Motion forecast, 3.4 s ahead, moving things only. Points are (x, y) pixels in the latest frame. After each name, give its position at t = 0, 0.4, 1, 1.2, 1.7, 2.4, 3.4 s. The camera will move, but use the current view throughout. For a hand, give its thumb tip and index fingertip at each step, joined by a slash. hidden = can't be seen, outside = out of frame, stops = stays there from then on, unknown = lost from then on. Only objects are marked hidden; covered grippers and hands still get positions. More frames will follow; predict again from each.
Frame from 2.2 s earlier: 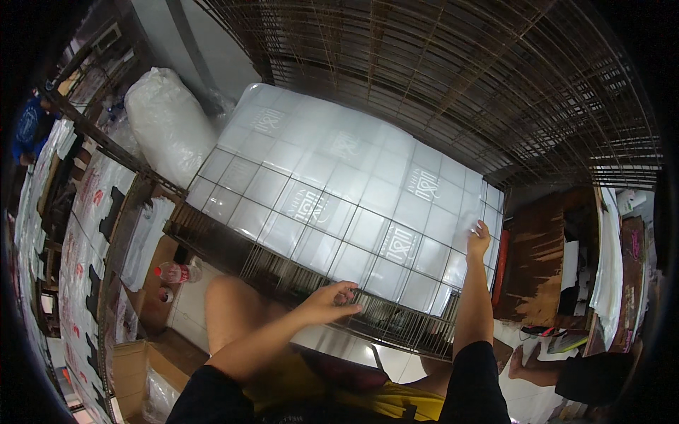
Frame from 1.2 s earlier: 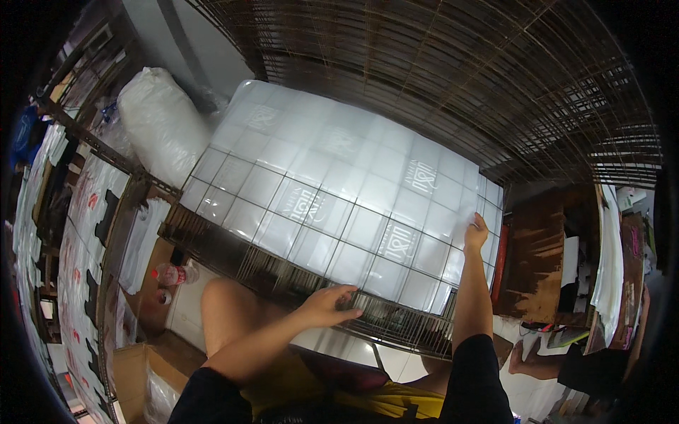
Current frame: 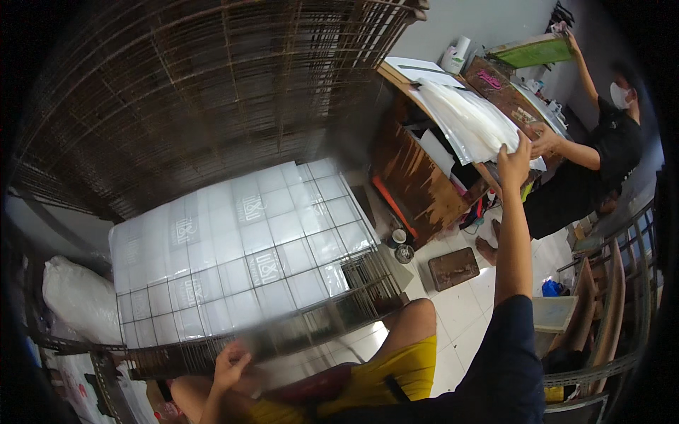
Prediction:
translucent plastic bag with white logo: (477, 119) (488, 122) (570, 165) (516, 245) (294, 326) (103, 319) (137, 320)
left hand: (250, 358)/(239, 342) (262, 359)/(251, 344) (377, 261)/(393, 264) (343, 222)/(398, 239) (238, 275)/(221, 263) (76, 338)/(69, 327) (127, 349)/(116, 353)
right hand: (505, 143)/(514, 132) (491, 148)/(491, 138) (599, 153)/(598, 125) (612, 232)/(609, 204) (408, 283)/(396, 262) (177, 303)/(165, 277) (192, 309)/(190, 301)

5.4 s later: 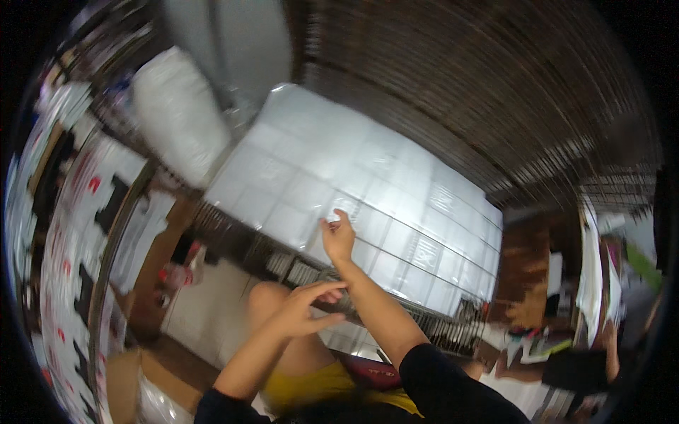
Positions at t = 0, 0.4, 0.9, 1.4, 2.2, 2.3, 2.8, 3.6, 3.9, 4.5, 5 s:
translucent plastic bag with white logo: (271, 191) (260, 176) stops
translucent plastic bag with white logo: hidden (602, 281) (608, 288) (624, 352) (469, 275) (461, 241) (359, 209) (343, 214) stops
left hand: (340, 318)/(343, 285) (326, 309)/(329, 279) (330, 293)/(326, 277) (502, 328)/(490, 337) (370, 201)/(371, 194) (358, 166)/(357, 157) (273, 222)/(270, 205) (423, 336)/(431, 306) (404, 311)/(401, 297) (405, 315)/(403, 299) (397, 317)/(395, 302)
right hand: (323, 221)/(334, 211) (539, 293)/(547, 289) (602, 307)/(604, 304) unknown

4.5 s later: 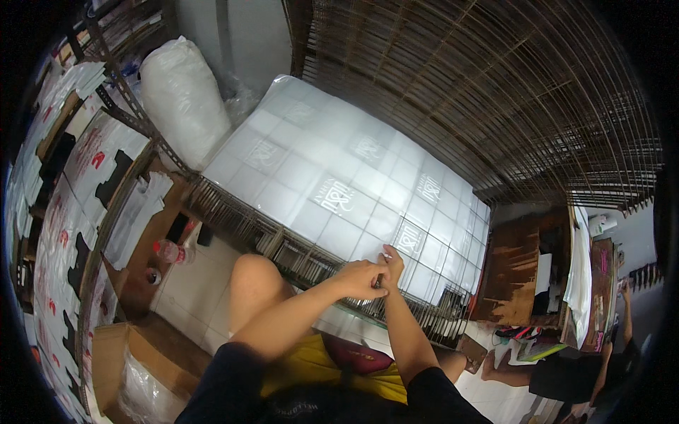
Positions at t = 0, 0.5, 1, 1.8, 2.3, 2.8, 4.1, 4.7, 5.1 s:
translucent plastic bag with white logo: hidden hidden hidden (593, 296) (597, 305) (597, 333) (455, 244) (411, 240) (411, 241)
left hand: (385, 296)/(384, 281) (378, 299)/(377, 284) (370, 291)/(364, 271) (366, 327)/(365, 321) (388, 338)/(387, 330) (496, 294)/(494, 318) (356, 241)/(358, 229) (339, 250)/(338, 246) (336, 251)/(335, 247)
right hand: (381, 254)/(386, 246) (404, 272)/(409, 266) (440, 315)/(442, 313) (588, 316)/(599, 319) (592, 313)/(595, 309) unknown

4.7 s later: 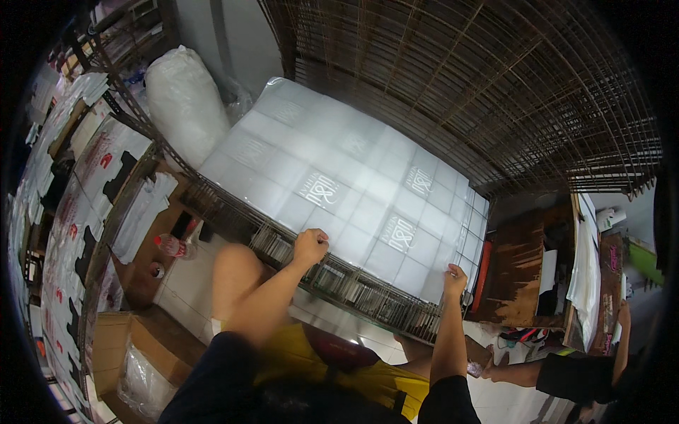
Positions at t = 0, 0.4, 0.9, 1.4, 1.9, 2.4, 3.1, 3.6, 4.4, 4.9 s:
left hand: (326, 243)/(325, 239) (322, 243)/(322, 240) (320, 243)/(319, 239) (323, 242)/(316, 234) (351, 337)/(348, 322) (394, 364)/(402, 361) (391, 362)/(406, 358) (382, 362)/(422, 342) (399, 385)/(412, 349) (372, 360)/(381, 334)
right hand: (448, 272)/(450, 266) (446, 272)/(448, 265) (443, 270)/(446, 265) (446, 274)/(449, 270) (439, 341)/(444, 333) (423, 366)/(364, 375) (351, 417)/(360, 375) (365, 414)/(378, 380) outside/(375, 405) (407, 354)/(423, 334)

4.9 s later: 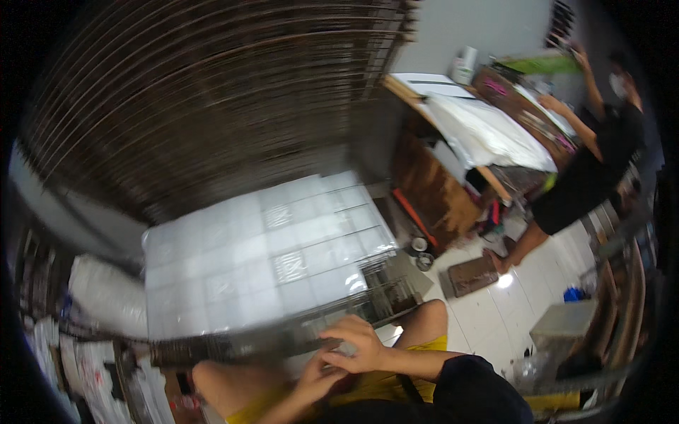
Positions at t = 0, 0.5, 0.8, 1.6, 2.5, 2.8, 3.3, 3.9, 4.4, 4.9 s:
translucent plastic bag with white logo: hidden hidden (505, 102) (479, 160) (351, 242) (339, 206) (341, 188) (341, 210) stops
left hand: (344, 371)/(335, 348) (308, 369)/(301, 363) (303, 367)/(295, 360) (442, 159)/(445, 181) (271, 221)/(275, 220) (283, 175)/(281, 174) (319, 238)/(310, 230) (323, 262)/(320, 254) (321, 265)/(316, 257) (284, 271)/(273, 265)
right hand: (330, 356)/(327, 333) (483, 181)/(494, 171) (504, 138)/(517, 122) (461, 188)/(458, 175) (438, 215)/(426, 194) (395, 152)/(387, 145) (410, 205)/(401, 195) (399, 236)/(396, 226) stops

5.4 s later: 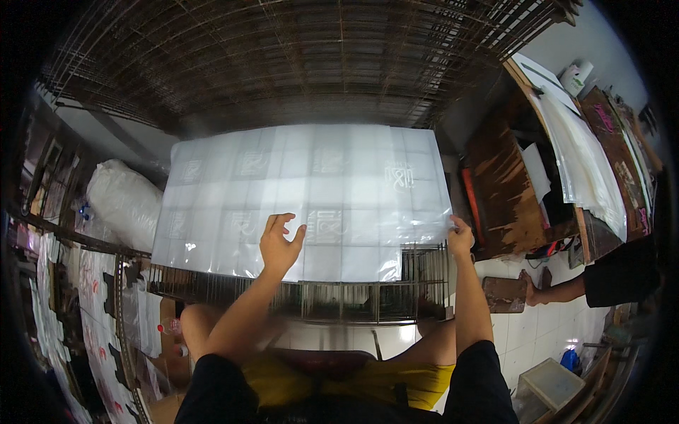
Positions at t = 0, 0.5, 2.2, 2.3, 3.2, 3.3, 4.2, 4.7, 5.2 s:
translucent plastic bag with white logo: hidden hidden (655, 192) (655, 192) hidden hidden (157, 336) (159, 227) (169, 175)
wire grid drying tray: (337, 74) (303, 45) (288, 207) stops
left hand: (302, 228)/(292, 217) outside (302, 338)/(300, 317) (300, 340)/(300, 320) (353, 350)/(357, 326) (366, 354)/(384, 335) (196, 315)/(198, 294) (135, 222)/(137, 205) (168, 211)/(158, 200)
right hand: (450, 230)/(452, 218) (461, 233)/(468, 221) (587, 241)/(597, 236) (610, 217)/(624, 214) unknown

